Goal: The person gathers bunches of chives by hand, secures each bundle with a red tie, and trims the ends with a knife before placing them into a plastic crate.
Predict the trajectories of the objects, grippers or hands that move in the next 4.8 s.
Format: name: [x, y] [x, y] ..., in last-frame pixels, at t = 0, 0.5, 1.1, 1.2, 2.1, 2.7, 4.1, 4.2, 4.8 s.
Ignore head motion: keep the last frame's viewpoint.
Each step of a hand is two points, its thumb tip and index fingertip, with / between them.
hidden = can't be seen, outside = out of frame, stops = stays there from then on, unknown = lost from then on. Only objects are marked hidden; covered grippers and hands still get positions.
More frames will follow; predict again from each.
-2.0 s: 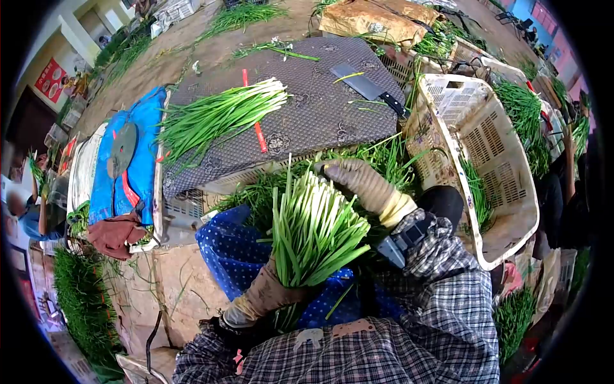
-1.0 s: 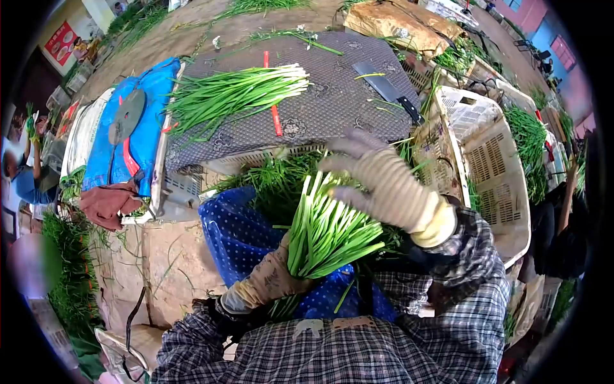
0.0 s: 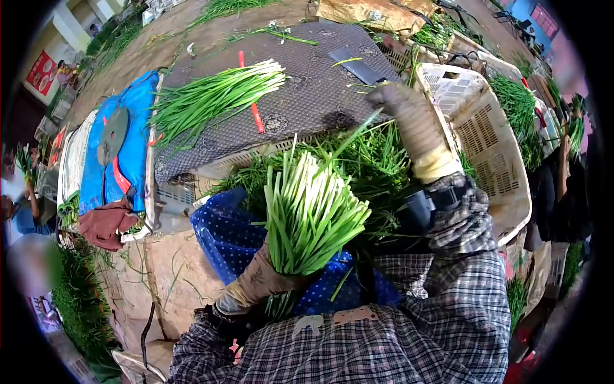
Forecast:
large bunch of green chives: [307, 221] [315, 227] [266, 223] [268, 224] [272, 224] [281, 222] [291, 226] [285, 224] [301, 220]
left hand: [312, 272]/[320, 241] [313, 267]/[325, 247] [279, 278]/[273, 235] [282, 278]/[276, 235] [286, 280]/[280, 240] [291, 278]/[287, 243] [294, 280]/[293, 233] [288, 280]/[291, 235] [300, 278]/[309, 236]
right hand: [383, 89]/[372, 95] [295, 157]/[290, 152] [378, 174]/[379, 141] [350, 204]/[346, 171] [387, 148]/[392, 143] [336, 140]/[344, 137] [321, 236]/[320, 223] [318, 235]/[309, 218] [352, 201]/[308, 175]

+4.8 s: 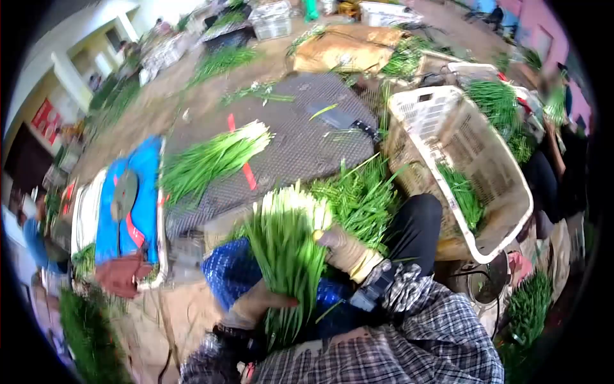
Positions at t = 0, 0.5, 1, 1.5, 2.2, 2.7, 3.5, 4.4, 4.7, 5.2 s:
large bunch of green chives: [288, 257] [286, 263] [287, 247] [207, 159] [218, 159] [213, 154] [217, 152] [207, 160] stops
cleaver with black handle: [343, 121] [343, 121] [343, 121] [343, 121] [343, 121] [343, 121] [343, 121] [269, 149] [280, 140] [313, 120]
left hand: [295, 308]/[301, 272] [276, 287]/[279, 236] [323, 303]/[262, 247] [218, 178]/[218, 122] [249, 187]/[232, 140] [236, 160]/[238, 131] [235, 161]/[236, 129] [240, 170]/[231, 133] [239, 169]/[230, 134] [238, 163]/[229, 137]
right hand: [319, 235]/[289, 219] [324, 245]/[298, 212] [280, 264]/[277, 230] [235, 148]/[223, 146] [255, 156]/[255, 151] [276, 138]/[277, 123] [336, 139]/[333, 124] [276, 175]/[281, 159] [296, 158]/[289, 138] [248, 135]/[237, 127]

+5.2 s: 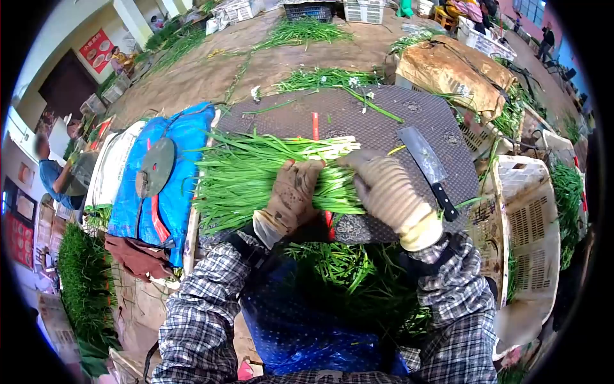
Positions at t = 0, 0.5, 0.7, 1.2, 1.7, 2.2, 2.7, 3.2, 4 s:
large bunch of green chives: [276, 180] [285, 169] [285, 170] [282, 171] [282, 172] stops
left hand: [322, 200]/[322, 163] [315, 193]/[324, 148] [316, 193]/[326, 146] [312, 193]/[322, 148] [313, 194]/[321, 151] [316, 196]/[321, 148] [315, 197]/[321, 149] stops
right hand: [356, 177]/[343, 159] [389, 215]/[390, 206] [351, 218]/[359, 207] [361, 257]/[362, 236] [351, 250]/[350, 238] [353, 194]/[360, 183] [370, 175]/[370, 167] [397, 284]/[393, 273] [373, 290]/[367, 275]

